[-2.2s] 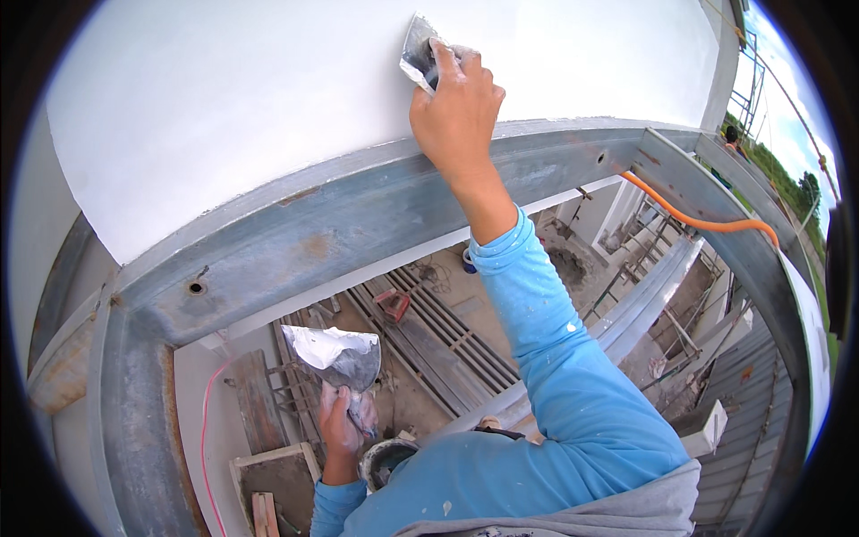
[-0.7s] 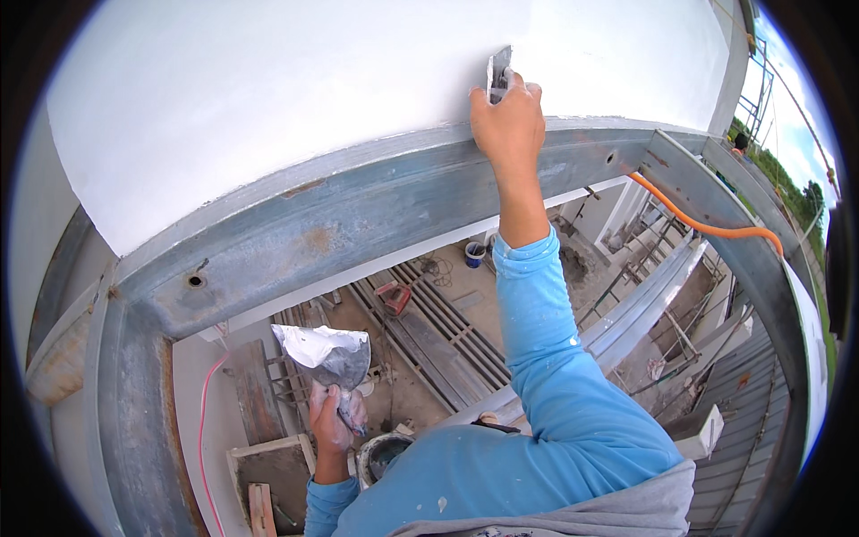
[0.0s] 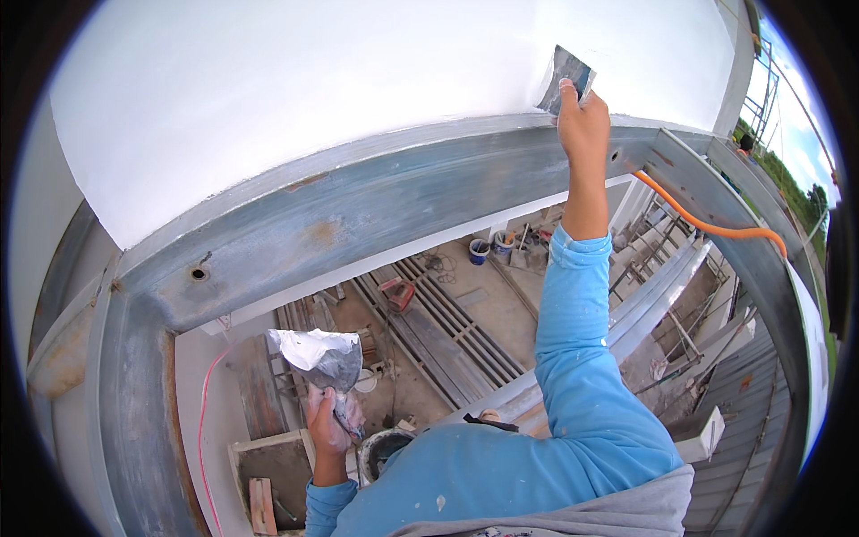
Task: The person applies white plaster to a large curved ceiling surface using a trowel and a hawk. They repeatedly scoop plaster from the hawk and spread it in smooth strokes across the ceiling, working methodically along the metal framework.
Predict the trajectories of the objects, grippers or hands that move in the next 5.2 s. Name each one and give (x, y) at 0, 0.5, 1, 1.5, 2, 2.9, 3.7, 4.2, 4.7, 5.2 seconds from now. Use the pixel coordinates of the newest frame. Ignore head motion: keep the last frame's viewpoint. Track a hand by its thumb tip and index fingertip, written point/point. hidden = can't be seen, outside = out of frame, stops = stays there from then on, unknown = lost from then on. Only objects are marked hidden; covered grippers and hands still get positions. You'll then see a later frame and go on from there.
rectangular steel plaster scraper: (568, 81) (511, 74) (361, 83) (458, 180) (450, 308) (521, 260) (675, 48) outside hidden hidden
wide putty knife with handle: (318, 360) (323, 355) (324, 357) (335, 354) (380, 330) (451, 233) (475, 272) (490, 272) (439, 285) (466, 275)
left hand: (326, 388)/(332, 367) (328, 385)/(333, 363) (329, 385)/(334, 362) (338, 386)/(341, 356) (368, 362)/(386, 331) (432, 276)/(443, 230) (483, 311)/(473, 303) (507, 301)/(492, 304) (451, 304)/(441, 292) (476, 295)/(458, 286)
right hand: (563, 82)/(565, 90) (490, 84)/(521, 86) (325, 114)/(392, 85) (480, 182)/(461, 178) (467, 314)/(458, 292) (553, 257)/(529, 250) (691, 61)/(680, 54) outside unknown

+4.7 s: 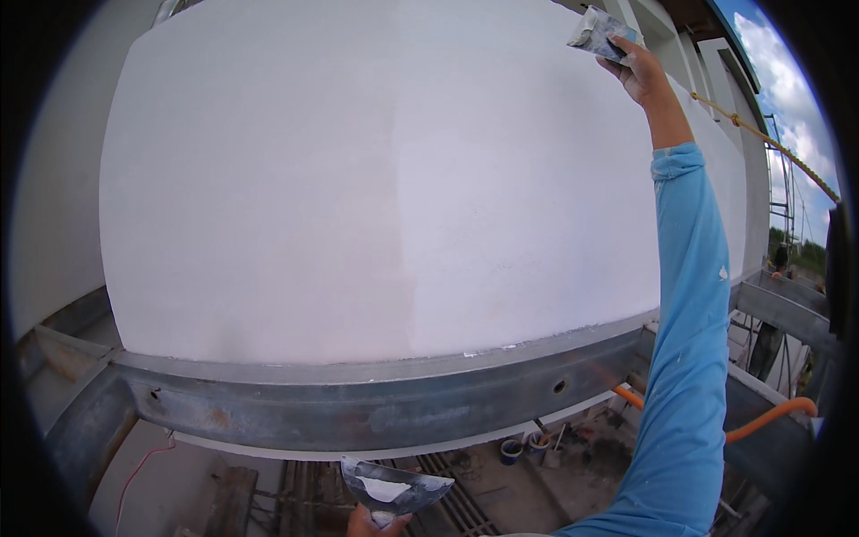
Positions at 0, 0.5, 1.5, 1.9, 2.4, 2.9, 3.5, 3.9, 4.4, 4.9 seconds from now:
rectangular steel plaster scraper: (601, 36) (570, 30) (504, 24) outside outside outside outside (546, 3) outside outside
wide putty knife with handle: (393, 489) (399, 489) (408, 482) (404, 486) (370, 495) (363, 498) (348, 498) (360, 503) (339, 499) (343, 500)
left hand: (402, 507)/(394, 495) (403, 508)/(388, 496) (414, 504)/(395, 494) (414, 513)/(393, 499) (380, 522)/(363, 504) (362, 523)/(346, 513) (361, 528)/(342, 508) (370, 532)/(349, 514) (354, 529)/(334, 510) (358, 528)/(338, 505)
right hand: (612, 29)/(605, 33) outside (522, 19)/(505, 10) outside outside outside outside outside outside outside

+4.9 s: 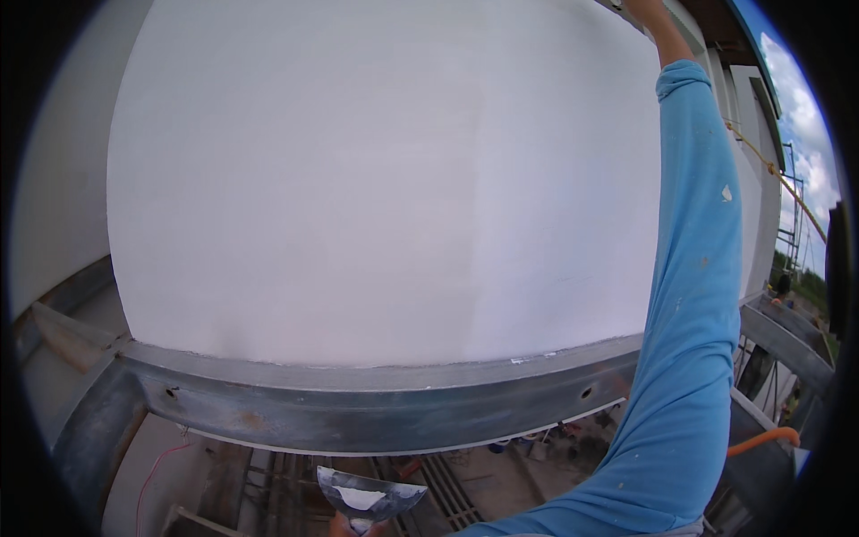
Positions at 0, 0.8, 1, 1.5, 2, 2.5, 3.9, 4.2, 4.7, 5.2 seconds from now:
rectangular steel plaster scraper: (619, 5) (614, 25) (613, 31) (609, 45) (618, 20) hidden (623, 15) (621, 13) (606, 12) (607, 13)
wide putty knife with handle: (368, 495) (406, 485) (404, 486) (408, 485) (389, 495) (379, 490) (367, 483) (375, 485) (368, 487) (352, 489)
left hand: (383, 523)/(362, 500) (428, 513)/(398, 490) (424, 512)/(397, 490) (413, 513)/(396, 498) (405, 522)/(388, 503) (393, 518)/(373, 498) (382, 512)/(364, 490) (390, 512)/(371, 491) (381, 514)/(361, 494) (368, 518)/(348, 496)
right hand: outside (622, 6)/(622, 6) (622, 14)/(617, 11) (622, 51)/(622, 44) (608, 10)/(619, 17) outside outside/(621, 5) outside outside/(604, 0) outside

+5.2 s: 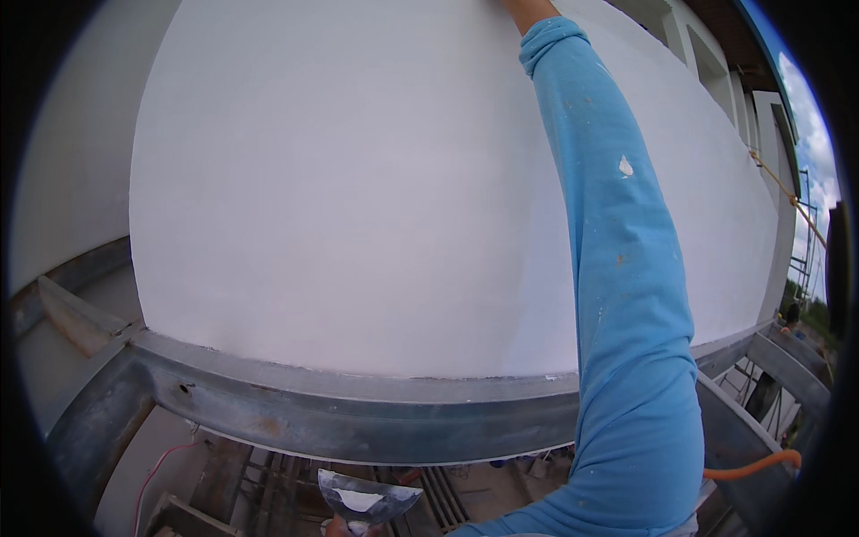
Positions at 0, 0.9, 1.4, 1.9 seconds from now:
rectangular steel plaster scraper: (647, 39) (650, 41) (661, 46) (670, 51)
wide putty knife with handle: (366, 498) (378, 502) (387, 500) (395, 498)
right hand: outside (644, 27)/(645, 32) outside (678, 40)/(677, 48)

